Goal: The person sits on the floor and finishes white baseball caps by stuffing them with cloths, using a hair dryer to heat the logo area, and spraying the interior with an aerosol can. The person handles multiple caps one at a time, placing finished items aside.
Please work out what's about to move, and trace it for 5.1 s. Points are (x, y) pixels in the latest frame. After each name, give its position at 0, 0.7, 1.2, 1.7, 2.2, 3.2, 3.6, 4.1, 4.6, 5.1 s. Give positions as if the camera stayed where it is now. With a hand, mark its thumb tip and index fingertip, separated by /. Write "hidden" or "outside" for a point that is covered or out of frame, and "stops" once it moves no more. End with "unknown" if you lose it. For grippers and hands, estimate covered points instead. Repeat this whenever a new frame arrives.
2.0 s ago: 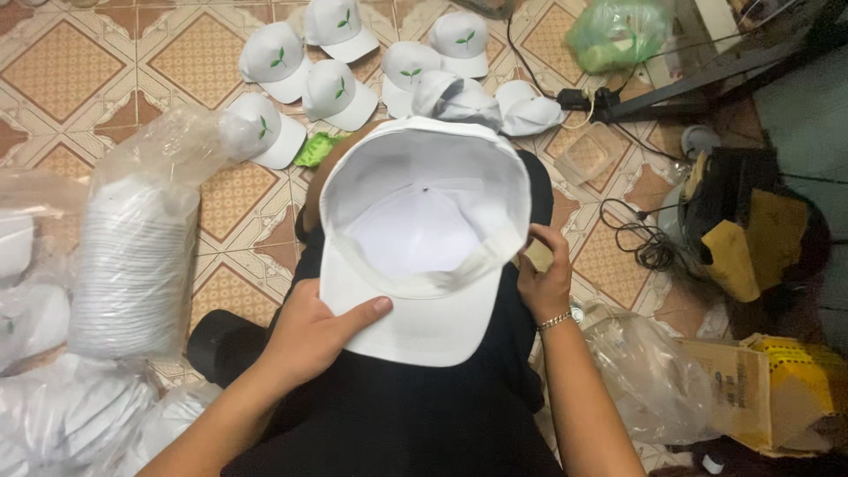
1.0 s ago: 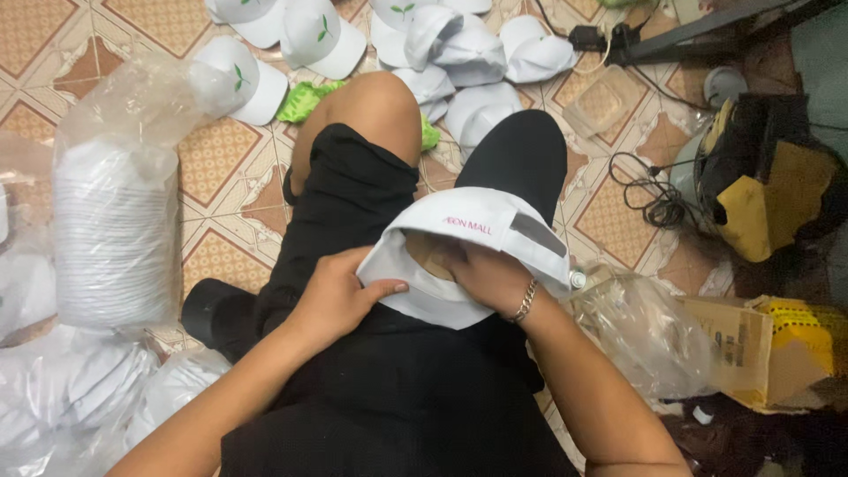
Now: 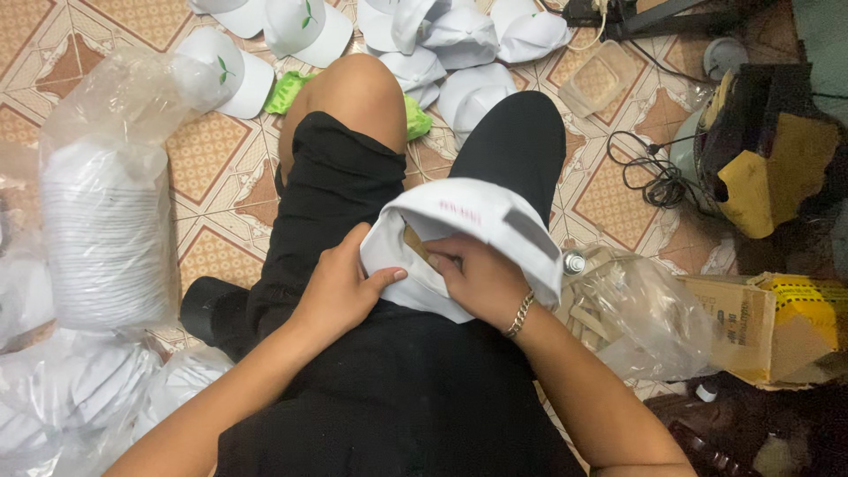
white baseball cap with green sprout logo: (457, 245) (490, 227) (473, 244) (466, 239) (429, 217) (400, 189) (401, 185) (415, 191) (436, 187) (451, 202)
brown cardboard insert: (417, 244) (453, 239) (436, 249) (421, 245) (420, 240) (392, 209) (390, 205) (405, 208) (416, 214) (421, 223)
silver aerosol spray can: (572, 265) (572, 265) (572, 265) (572, 265) (558, 273) (625, 327) (562, 316) (492, 211) (476, 201) (488, 262)
left hand: (406, 271)/(383, 249) (420, 267)/(401, 255) (418, 264)/(389, 262) (422, 254)/(396, 249) (390, 243)/(371, 231) (360, 229)/(331, 188) (350, 220)/(329, 197) (368, 222)/(343, 218) (386, 233)/(363, 225) (401, 243)/(380, 243)
right hand: (432, 261)/(432, 246) (455, 294)/(480, 235) (430, 304)/(446, 247) (425, 313)/(423, 252) (587, 254)/(643, 267) (718, 347)/(807, 273) (632, 285)/(672, 211) (456, 226)/(480, 157) (448, 216)/(480, 147) (437, 211)/(470, 161)

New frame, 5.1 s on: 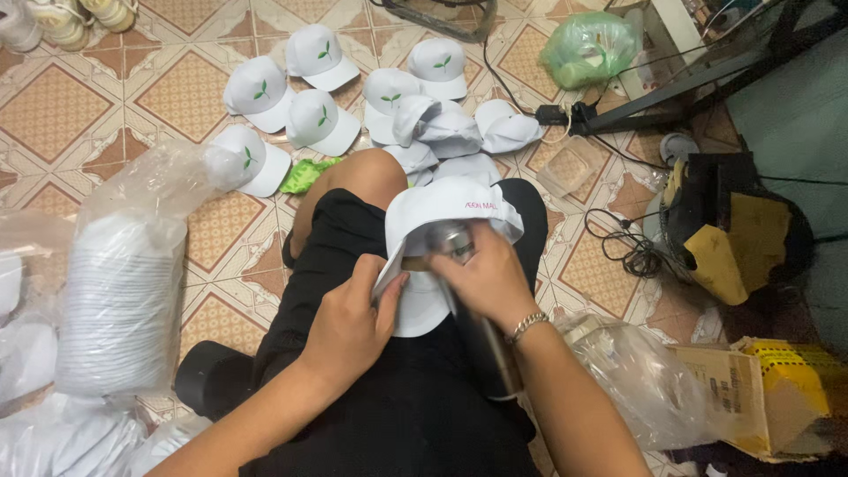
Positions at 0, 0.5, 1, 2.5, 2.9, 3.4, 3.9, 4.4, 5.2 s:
white baseball cap with green sprout logo: (440, 246) (443, 245) (446, 245) (398, 220) (325, 212) (330, 207) (330, 210) (332, 214) (337, 203)
silver aerosol spray can: (477, 307) (482, 289) (474, 286) (487, 337) (545, 329) (491, 261) (454, 275) (444, 258) (396, 228)
left hand: (402, 281)/(384, 280) (399, 282)/(385, 279) (405, 282)/(390, 281) (328, 270)/(371, 209) (321, 261)/(316, 193) (310, 259)/(316, 193) (310, 256)/(316, 193) (315, 276)/(323, 209) (389, 297)/(383, 253)
right hand: (430, 259)/(456, 222) (452, 274)/(479, 231) (446, 277)/(477, 237) (515, 315)/(479, 233) (636, 266)/(670, 225) (467, 251)/(505, 203) (431, 269)/(452, 213) (429, 236)/(448, 176) (387, 244)/(383, 180)

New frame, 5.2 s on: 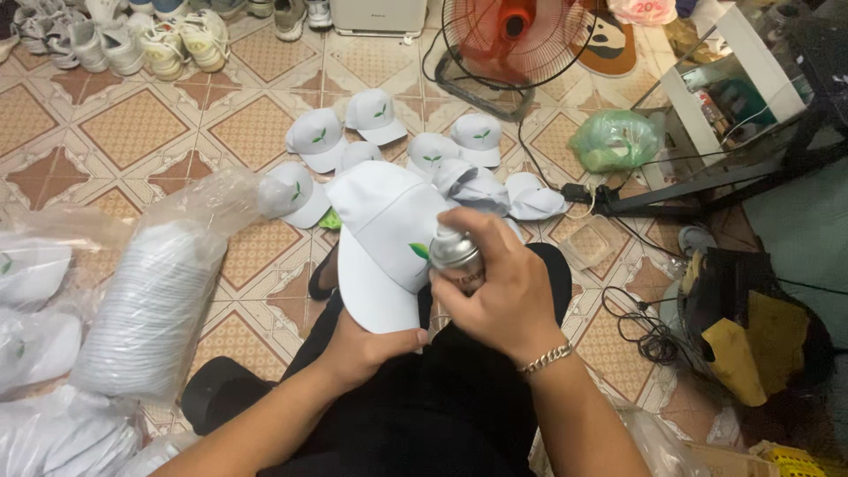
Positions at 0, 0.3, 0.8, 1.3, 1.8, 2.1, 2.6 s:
white baseball cap with green sprout logo: (387, 245) (390, 244) (380, 248) (324, 226) (302, 207) (409, 268) (455, 315)
brown cardboard insert: hidden hidden hidden hidden hidden (405, 289) (467, 327)
silver aerosol spray can: (461, 268) (471, 282) (498, 274) (651, 351) (574, 402) (572, 409) (572, 409)
left hand: (421, 336)/(419, 295) (423, 332)/(418, 290) (416, 328)/(415, 282) (322, 280)/(316, 220) (374, 306)/(346, 253) (448, 357)/(450, 282) (479, 403)/(464, 318)
right hand: (432, 285)/(441, 230) (446, 289)/(460, 237) (464, 283)/(483, 233) (646, 327)/(724, 324) (549, 395)/(591, 398) (596, 377)/(644, 398) (490, 298)/(510, 267)

